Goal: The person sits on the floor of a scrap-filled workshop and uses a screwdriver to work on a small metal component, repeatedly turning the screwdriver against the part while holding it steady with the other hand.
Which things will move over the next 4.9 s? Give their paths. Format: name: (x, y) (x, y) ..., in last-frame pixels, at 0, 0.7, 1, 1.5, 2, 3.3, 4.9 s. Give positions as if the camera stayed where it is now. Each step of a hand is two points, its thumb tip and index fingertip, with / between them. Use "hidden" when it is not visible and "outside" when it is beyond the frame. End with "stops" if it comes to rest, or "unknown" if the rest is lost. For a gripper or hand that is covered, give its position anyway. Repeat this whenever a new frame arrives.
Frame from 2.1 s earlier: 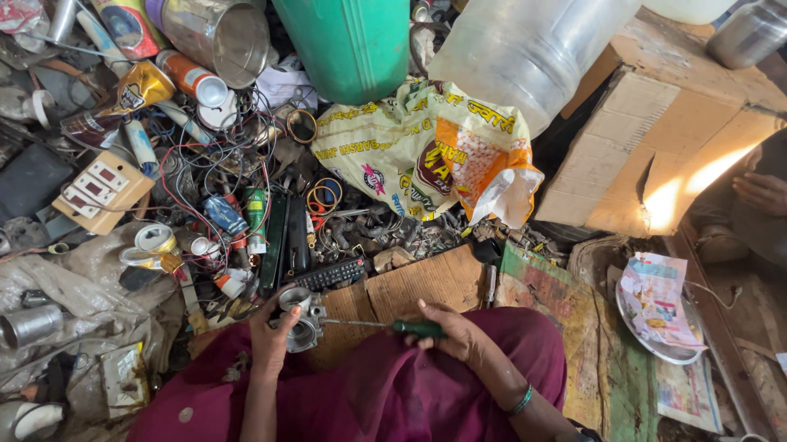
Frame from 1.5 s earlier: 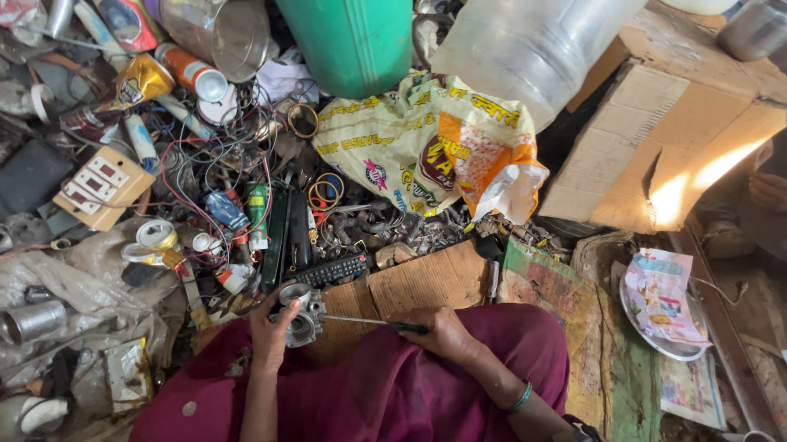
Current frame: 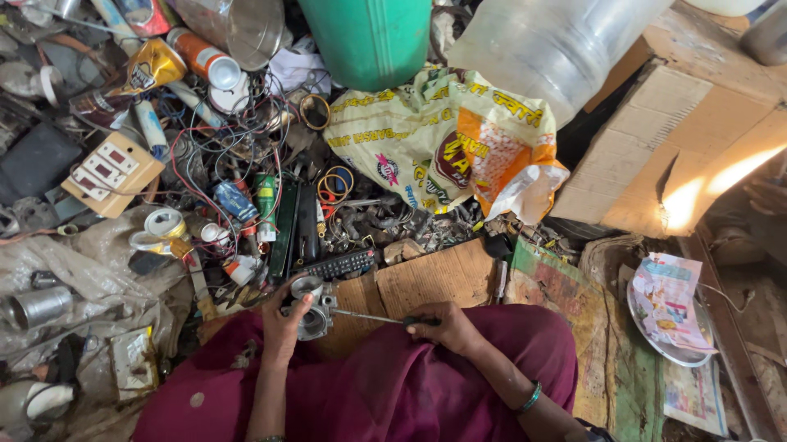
green-handled screwdriver: (398, 320) (399, 323) (394, 319) (396, 322) (397, 321) (393, 308) (572, 256)
left hand: (310, 295)/(306, 276) (312, 297)/(306, 277) (313, 296)/(308, 278) (311, 297)/(307, 277) (317, 296)/(308, 277) (314, 291)/(305, 271) (295, 320)/(293, 295)
right hand: (409, 329)/(407, 318) (424, 316)/(409, 316) (414, 331)/(406, 312) (412, 321)/(409, 330) (409, 333)/(410, 313) (403, 322)/(405, 300) (578, 250)/(573, 256)

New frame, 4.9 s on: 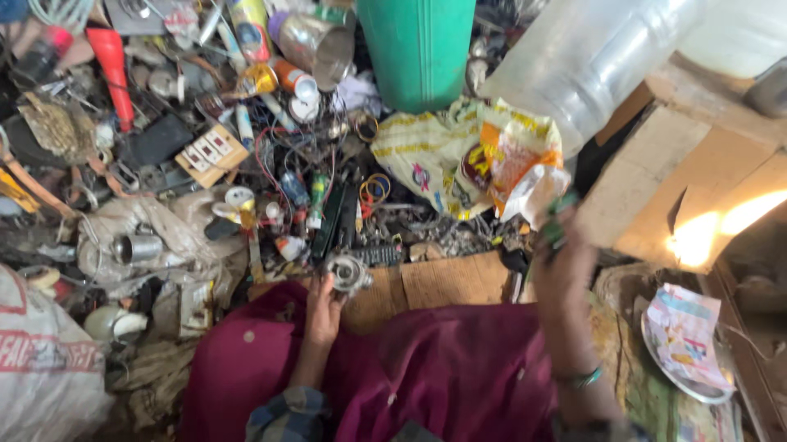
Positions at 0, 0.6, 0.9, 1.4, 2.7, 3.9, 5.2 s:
small silver metal carburetor: (347, 274) (349, 267) (357, 268) (353, 265) (368, 253) (350, 275) (330, 258)
green-handled screwdriver: (556, 223) (428, 292) (406, 294) (394, 290) (409, 289) (397, 300) (408, 277)
left hand: (330, 268)/(331, 252) (340, 268)/(329, 249) (354, 271)/(336, 247) (374, 281)/(339, 245) (365, 260)/(357, 237) (326, 253)/(338, 249) (305, 248)/(322, 237)
right hand: (560, 218)/(557, 224) (444, 306)/(443, 286) (420, 309)/(419, 289) (404, 303)/(406, 283) (419, 296)/(411, 290) (404, 313)/(403, 296) (410, 293)/(409, 295)

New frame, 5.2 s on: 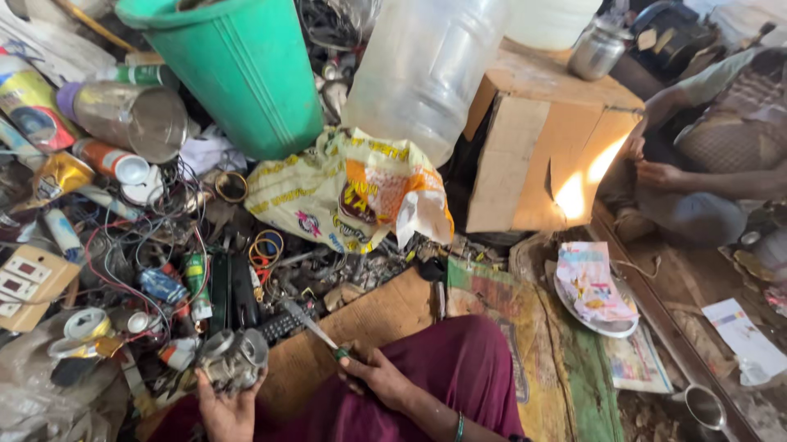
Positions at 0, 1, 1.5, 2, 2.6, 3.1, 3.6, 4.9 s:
small silver metal carburetor: (234, 360) (324, 332) (336, 347) (298, 364) (274, 364) stops
green-handled screwdriver: (332, 345) (353, 345) (359, 369) (349, 340) (369, 393) stops
left hand: (195, 364)/(217, 338) (314, 363)/(312, 340) (313, 358)/(283, 328) (300, 353)/(287, 340) (286, 364)/(261, 346) stops
right hand: (339, 364)/(339, 363) (350, 319)/(341, 330) (344, 332)/(336, 337) (344, 349)/(340, 330) (388, 407)/(381, 394) (388, 410)/(380, 393) (387, 406)/(380, 387) (391, 404)/(381, 396)

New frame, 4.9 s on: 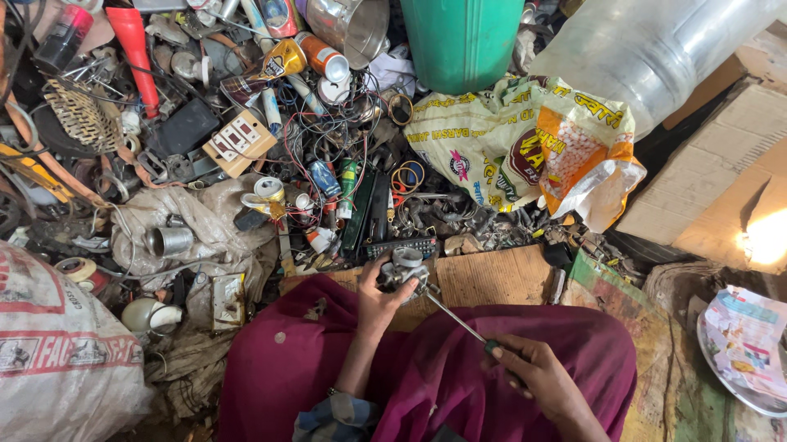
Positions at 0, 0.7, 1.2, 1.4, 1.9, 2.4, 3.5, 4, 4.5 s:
small silver metal carburetor: (405, 273) (399, 264) (400, 263) (405, 264) (423, 280) (446, 270) (401, 270) (402, 269) (397, 265)
green-handled screwdriver: (480, 338) (480, 320) (487, 307) (515, 293) (447, 265) (468, 282) (473, 321) (472, 322) (458, 297)
left hand: (415, 280)/(395, 253) (411, 274)/(389, 247) (420, 279)/(383, 241) (421, 280)/(380, 241) (442, 306)/(430, 257) (436, 279)/(416, 250) (401, 267)/(393, 261) (406, 268)/(398, 259) (406, 255)/(397, 252)
right hand: (498, 352)/(486, 342) (489, 338)/(501, 316) (503, 317)/(516, 311) (512, 301)/(528, 297) (438, 285)/(440, 273) (472, 266)/(458, 274) (488, 341)/(485, 319) (485, 340)/(479, 321) (463, 303)/(463, 304)

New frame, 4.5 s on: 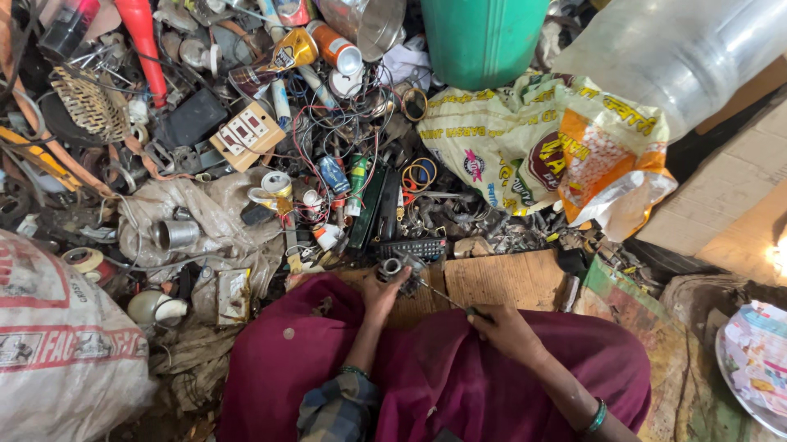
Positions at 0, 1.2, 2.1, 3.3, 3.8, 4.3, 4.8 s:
small silver metal carburetor: (401, 271) (399, 270) (395, 257) (395, 260) (396, 261) (399, 255) (402, 258)
green-handled screwdriver: (464, 308) (456, 299) (457, 288) (457, 285) (464, 293) (465, 283) (469, 283)
left hand: (411, 262)/(402, 258) (410, 257)/(403, 252) (401, 243)/(394, 240) (409, 248)/(400, 244) (405, 252)/(397, 245) (410, 248)/(399, 241) (412, 251)/(402, 245)
right hand: (468, 316)/(468, 315) (461, 311)/(452, 289) (452, 288)/(442, 287) (466, 293)/(456, 280) (474, 281)/(465, 285) (466, 288)/(469, 284) (482, 277)/(472, 279)

